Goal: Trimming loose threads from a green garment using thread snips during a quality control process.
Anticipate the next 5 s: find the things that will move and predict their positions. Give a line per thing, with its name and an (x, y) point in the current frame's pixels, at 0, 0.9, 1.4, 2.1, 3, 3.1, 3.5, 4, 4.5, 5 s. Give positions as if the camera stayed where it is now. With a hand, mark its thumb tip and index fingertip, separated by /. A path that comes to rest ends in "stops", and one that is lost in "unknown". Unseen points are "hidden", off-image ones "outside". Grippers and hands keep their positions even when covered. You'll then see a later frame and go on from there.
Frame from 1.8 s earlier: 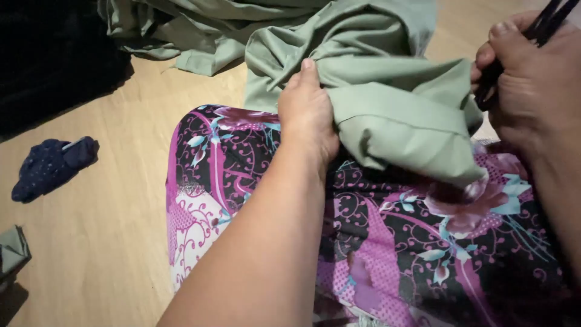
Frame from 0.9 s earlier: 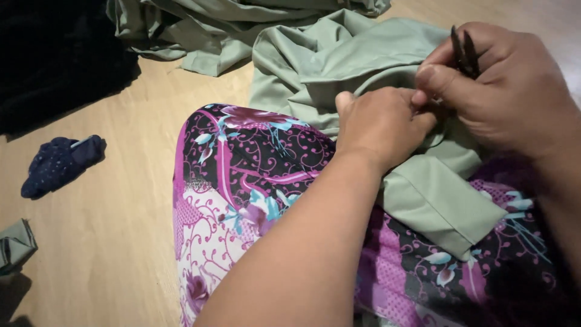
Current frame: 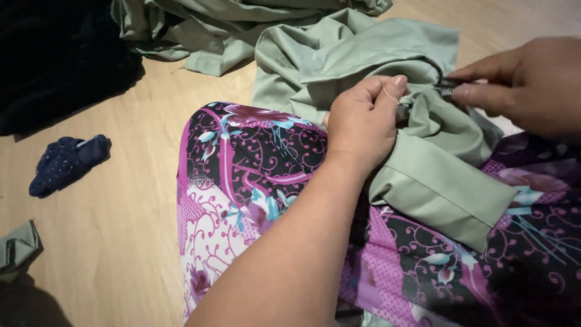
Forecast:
sage green button-up shirt: (404, 104) (404, 110) (397, 79) (408, 111) (407, 112) (398, 107) (395, 108) (394, 95) (396, 96) (390, 92)
black thread snips: (447, 86) (432, 75) (449, 54) (462, 97) (453, 98) (452, 91) (446, 56) (486, 43) (516, 18) (570, 22)
left hand: (400, 79)/(407, 92) (403, 83)/(407, 94) (418, 97)/(419, 120) (412, 84)/(416, 114) (397, 74)/(409, 97) (321, 64)/(343, 85) (412, 67)/(381, 85) (387, 92)/(358, 51) (390, 93)/(361, 50) (369, 87)/(346, 49)
right hand: (455, 92)/(455, 77) (410, 92)/(422, 100) (415, 75)/(422, 90) (458, 110)/(459, 91) (450, 107)/(459, 93) (469, 62)/(475, 66) (410, 64)/(427, 108) (450, 41)/(451, 77) (486, 10)/(460, 51) (509, 30)/(517, 42)

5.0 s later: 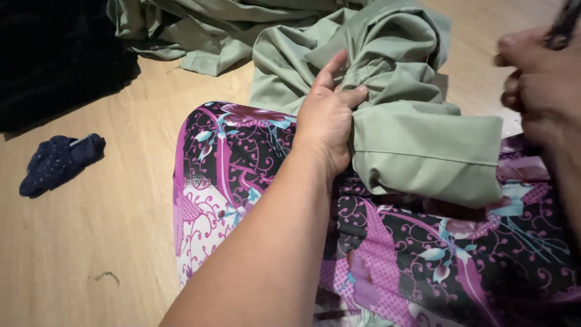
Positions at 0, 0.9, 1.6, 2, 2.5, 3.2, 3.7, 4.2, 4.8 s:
sage green button-up shirt: (386, 95) (380, 82) (387, 78) (427, 85) (434, 91) (409, 92) (405, 93) (400, 72) (395, 68)
black thread snips: (561, 29) (450, 56) hidden hidden hidden (496, 55) (449, 95) (435, 95) (430, 99)
left hand: (366, 91)/(344, 52) (346, 78)/(321, 46) (326, 69)/(299, 40) (406, 49)/(415, 33) (424, 66)/(425, 69) (400, 83)/(398, 94) (400, 83)/(397, 96) (404, 87)/(399, 92) (406, 86)/(400, 96)
right hand: (502, 36)/(510, 48) (420, 100)/(421, 88) (572, 27)/(526, 30) (562, 17)/(496, 10) (528, 34)/(503, 25) (466, 73)/(461, 59) (442, 102)/(444, 79) (432, 99)/(434, 79) (425, 103)/(426, 84)

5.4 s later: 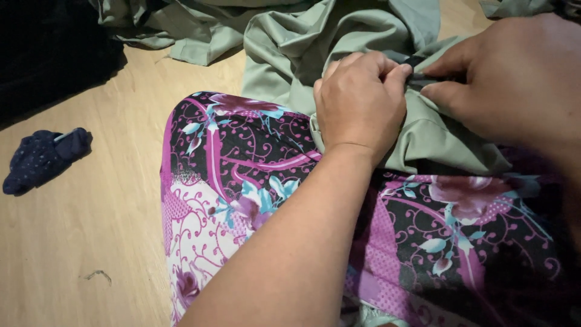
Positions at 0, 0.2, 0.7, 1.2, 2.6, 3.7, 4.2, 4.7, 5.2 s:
sage green button-up shirt: (395, 50) (395, 49) (400, 55) (401, 66) (378, 58) (384, 79) (373, 75) (367, 79) (413, 119)
black thread snips: (436, 79) (440, 80) (441, 75) hidden (510, 36) (437, 33) outside (480, 47) (487, 36)
left hand: (405, 69)/(399, 79) (403, 67)/(397, 80) (397, 60)/(390, 76) (392, 71)/(384, 93) (296, 52)/(312, 53) (377, 19)/(379, 64) (334, 53)/(317, 29) (288, 51)/(274, 34) (510, 107)/(440, 61)
right hand: (428, 86)/(426, 68) (432, 88)/(439, 66) (434, 80)/(437, 63) outside/(505, 4) (467, 74)/(471, 41) (389, 44)/(396, 31) outside (436, 72)/(447, 70) (473, 3)/(445, 1)

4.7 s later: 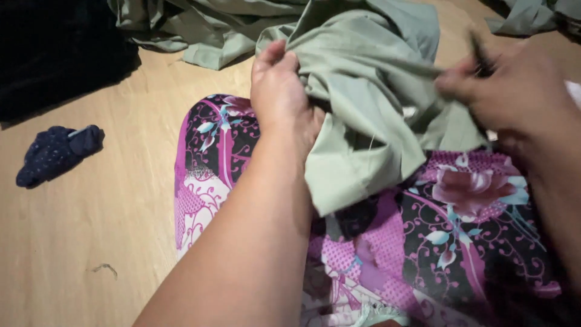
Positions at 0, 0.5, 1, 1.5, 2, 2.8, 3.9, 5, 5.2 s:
sage green button-up shirt: (372, 86) (415, 126) (353, 79) (346, 71) (355, 88) (387, 69) (349, 51) (344, 57) (346, 62)
black thread snips: (481, 59) (487, 50) (493, 39) (451, 77) (479, 61) (484, 64) (427, 70) (458, 49) (447, 68)
left hand: (297, 58)/(285, 42) (507, 117)/(442, 72) (334, 77)/(334, 75) (359, 103)/(342, 85) (396, 47)/(360, 13) (378, 65)/(346, 61) (338, 45)/(351, 52) (324, 45)/(338, 46) (314, 46)/(328, 56)
right hand: (438, 82)/(449, 81) (475, 18)/(447, 15) (439, 56)/(449, 50) (407, 107)/(419, 82) (444, 77)/(443, 70) (419, 75)/(429, 66) (386, 82)/(392, 71) (417, 60)/(419, 70) (416, 74)/(417, 91)

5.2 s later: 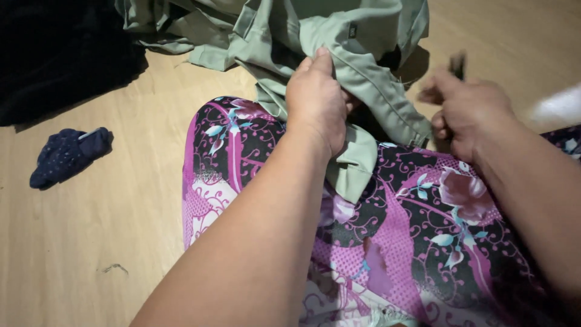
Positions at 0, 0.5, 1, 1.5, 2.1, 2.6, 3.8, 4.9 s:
sage green button-up shirt: (354, 64) (350, 66) (346, 66) (345, 62) (345, 54) (356, 56) (357, 60) (349, 63)
black thread snips: (458, 68) (489, 72) (480, 73) (495, 78) (444, 65) (476, 47) (429, 71) (502, 44)
left hand: (321, 48)/(335, 58) (309, 47)/(321, 58) (305, 44)/(318, 59) (291, 46)/(302, 58) (414, 72)/(381, 75) (364, 61)/(366, 77) (346, 51)/(325, 39) (321, 40)/(331, 75)
right hand: (425, 75)/(426, 92) (449, 69)/(449, 84) (432, 90)/(440, 80) (455, 81)/(459, 82) (401, 93)/(414, 90) (422, 77)/(423, 70) (395, 98)/(391, 77) (442, 61)/(458, 63)

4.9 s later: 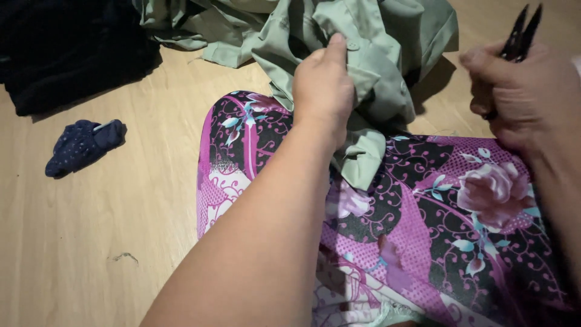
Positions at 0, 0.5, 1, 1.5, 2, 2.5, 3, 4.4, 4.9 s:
sage green button-up shirt: (363, 59) (366, 57) (357, 69) (364, 60) (372, 66) (404, 62) (379, 55) (429, 72) (400, 80)
black thread snips: (517, 44) (461, 90) (500, 97) (410, 106) (477, 51) (491, 52) (507, 52) hidden (545, 16)
left hand: (337, 36)/(345, 71) (339, 27)/(348, 56) (318, 27)/(333, 37) (295, 29)/(304, 48) (321, 22)/(333, 31) (423, 132)/(392, 106) (439, 68)/(457, 50) (414, 94)/(414, 34) (425, 149)/(438, 143)
right hand: (456, 60)/(473, 62) (423, 109)/(431, 99) (450, 105)/(458, 96) (393, 130)/(394, 121) (438, 68)/(441, 55) unknown

